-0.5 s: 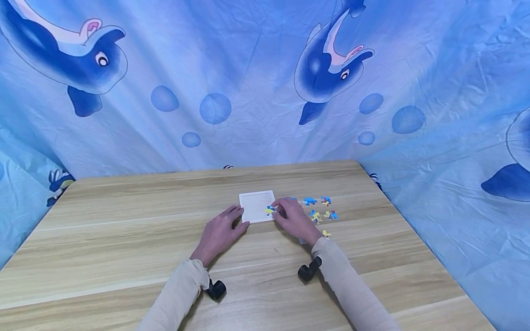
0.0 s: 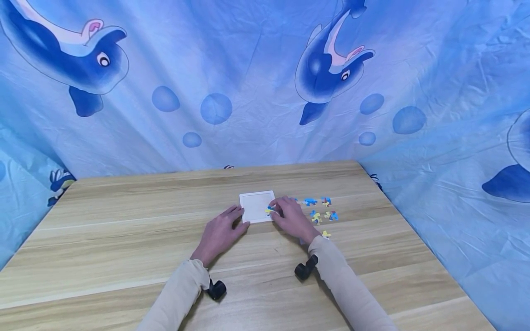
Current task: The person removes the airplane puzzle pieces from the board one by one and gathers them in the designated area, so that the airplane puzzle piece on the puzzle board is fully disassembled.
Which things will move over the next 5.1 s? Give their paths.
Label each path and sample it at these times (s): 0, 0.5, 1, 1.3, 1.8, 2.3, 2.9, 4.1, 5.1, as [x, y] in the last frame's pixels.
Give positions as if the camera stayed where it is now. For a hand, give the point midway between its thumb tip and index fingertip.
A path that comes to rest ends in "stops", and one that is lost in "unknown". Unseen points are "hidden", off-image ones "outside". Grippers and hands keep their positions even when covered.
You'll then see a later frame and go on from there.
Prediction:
yellow, blue and white corner puzzle piece: [271, 212] [271, 212] [270, 212] [270, 212] [269, 212] [268, 212] [267, 212] [284, 213] [298, 218]
right hand: [265, 212] [264, 211] [264, 211] [264, 210] [264, 210] [264, 209] [263, 209] [280, 211] [296, 215]

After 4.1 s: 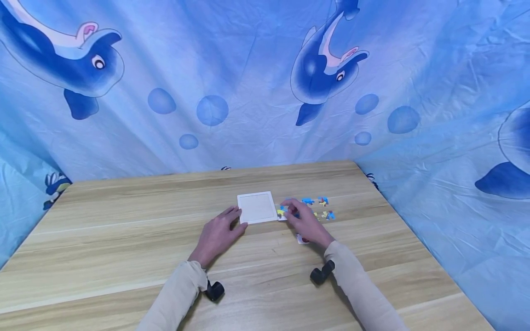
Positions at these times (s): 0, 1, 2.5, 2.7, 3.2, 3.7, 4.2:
yellow, blue and white corner puzzle piece: [282, 213] [295, 218] [320, 222] [323, 223] [330, 225] [334, 229] [336, 232]
right hand: [278, 211] [293, 215] [318, 220] [322, 220] [329, 222] [333, 225] [334, 229]

